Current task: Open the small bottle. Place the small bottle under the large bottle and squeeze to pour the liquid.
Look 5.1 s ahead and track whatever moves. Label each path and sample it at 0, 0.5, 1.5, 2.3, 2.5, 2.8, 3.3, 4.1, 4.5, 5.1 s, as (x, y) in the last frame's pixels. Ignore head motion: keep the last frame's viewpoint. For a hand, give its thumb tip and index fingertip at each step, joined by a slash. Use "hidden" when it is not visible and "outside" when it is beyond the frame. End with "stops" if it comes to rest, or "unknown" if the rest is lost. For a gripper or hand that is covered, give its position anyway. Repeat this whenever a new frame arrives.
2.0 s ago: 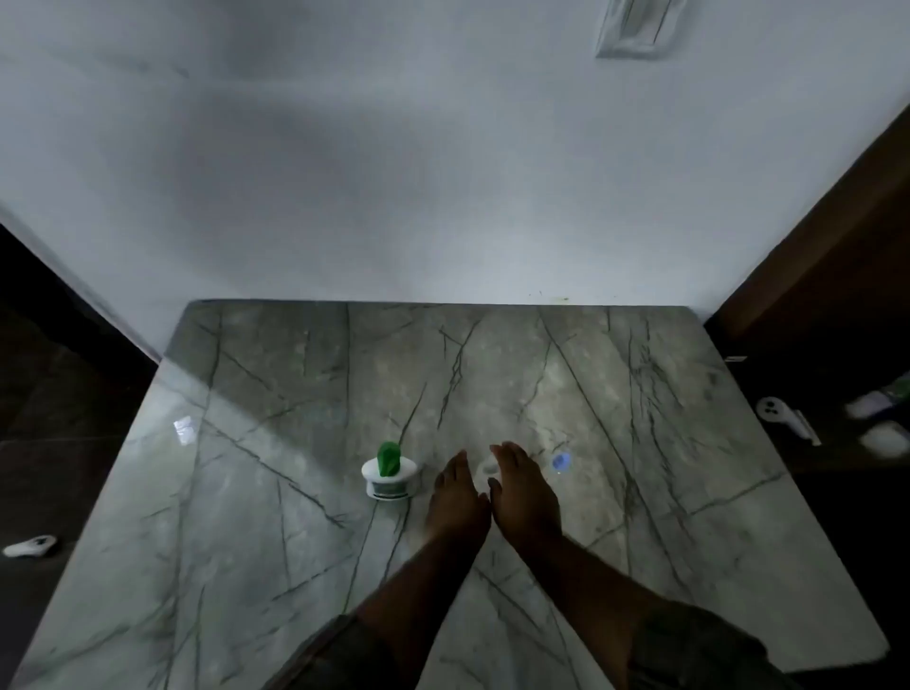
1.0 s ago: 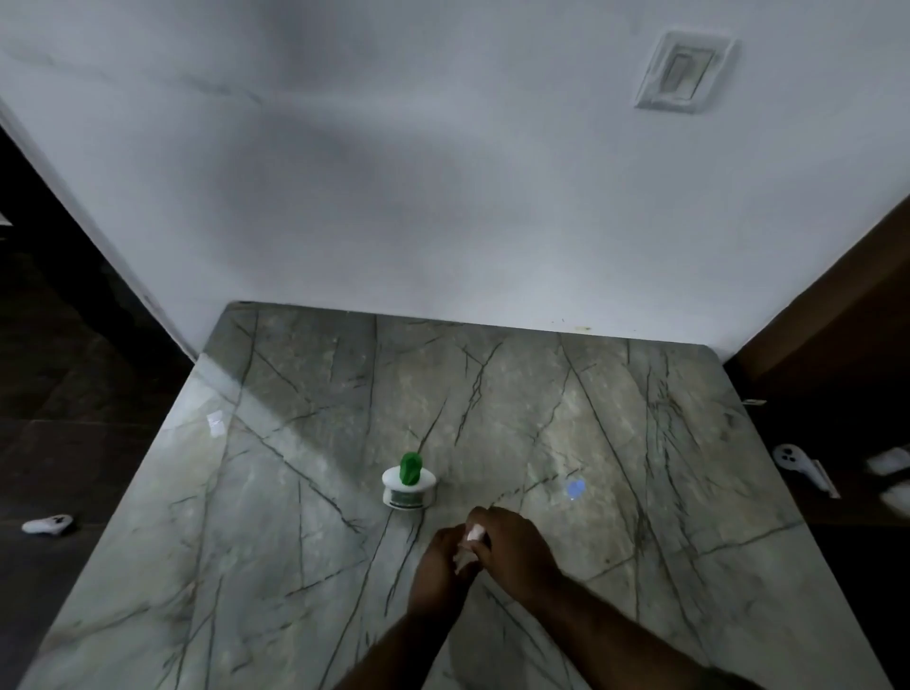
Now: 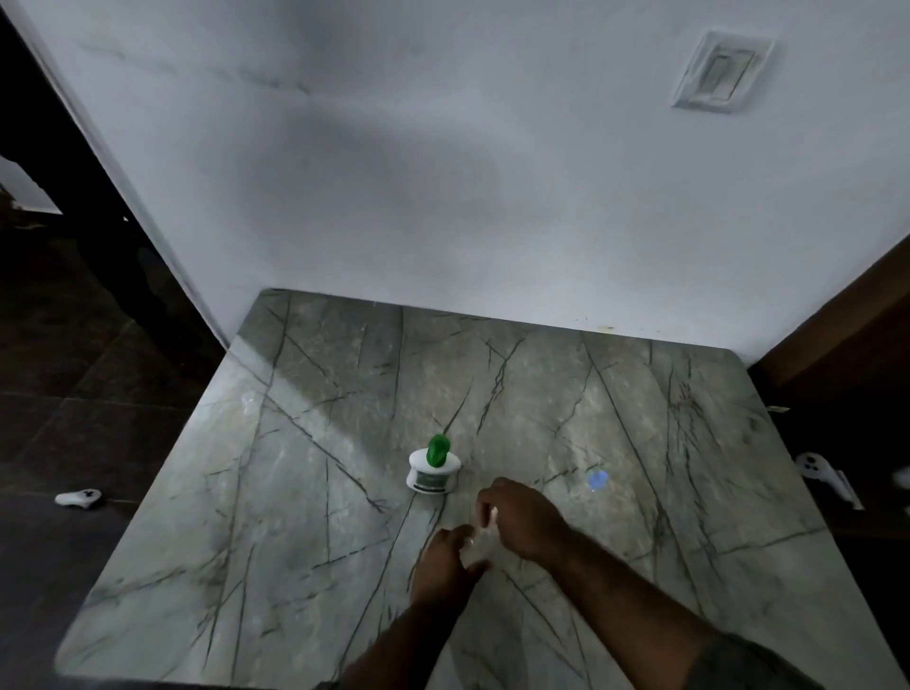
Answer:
small clear plastic bottle: (475, 549) (452, 550) (427, 502) (427, 496) stops
white spray cap with dip tube: (492, 515) (540, 492) (565, 496) (565, 496) hidden hidden hidden hidden hidden hidden
left hand: (490, 561)/(472, 525) (470, 559)/(448, 528) (445, 502)/(428, 485) (448, 493)/(427, 476) (448, 490)/(426, 470) stops
right hand: (498, 516)/(483, 521) (535, 504)/(540, 499) (440, 437)/(445, 423) (432, 455)/(434, 442) stops

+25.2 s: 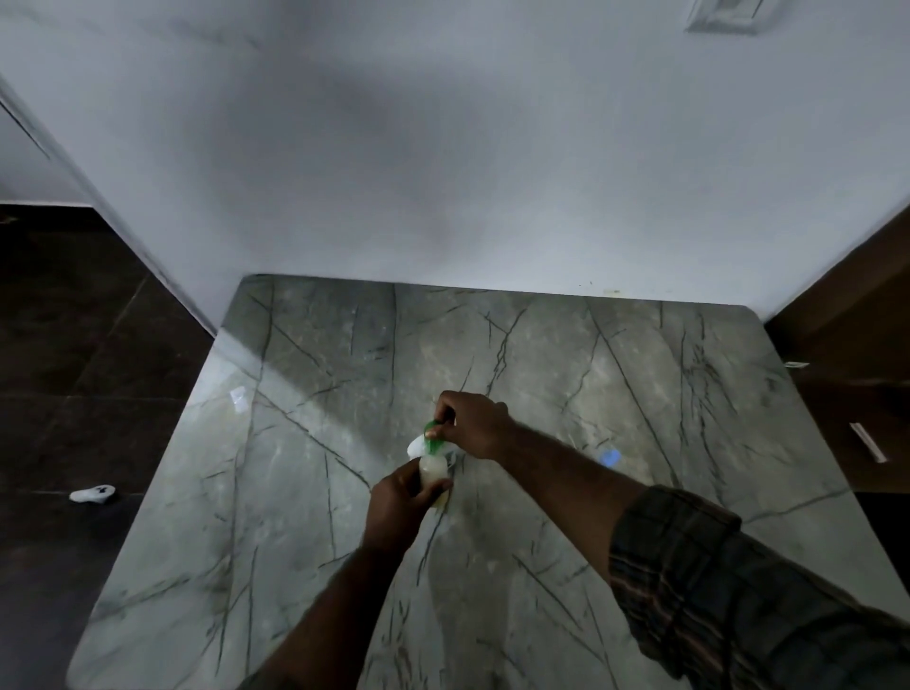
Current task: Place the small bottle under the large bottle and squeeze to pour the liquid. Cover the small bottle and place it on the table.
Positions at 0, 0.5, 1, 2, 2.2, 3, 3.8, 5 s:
small clear plastic bottle: (434, 474) (434, 473) (434, 475) (437, 476) (440, 477) (445, 477) (465, 473) (478, 493)
white spray cap with dip tube: hidden hidden hidden (583, 487) (583, 487) (547, 484) (511, 422) (484, 470)
left hand: (449, 480)/(437, 461) (449, 479)/(435, 458) (449, 482)/(436, 461) (452, 489)/(438, 466) (457, 489)/(442, 469) (463, 490)/(444, 466) (482, 488)/(461, 458) (493, 504)/(486, 485)
right hand: (427, 430)/(440, 422) (428, 429)/(441, 423) (430, 430)/(443, 425) (600, 493)/(601, 497) (596, 489)/(602, 494) (541, 489)/(546, 490) (502, 422)/(508, 423) (491, 481)/(480, 471)

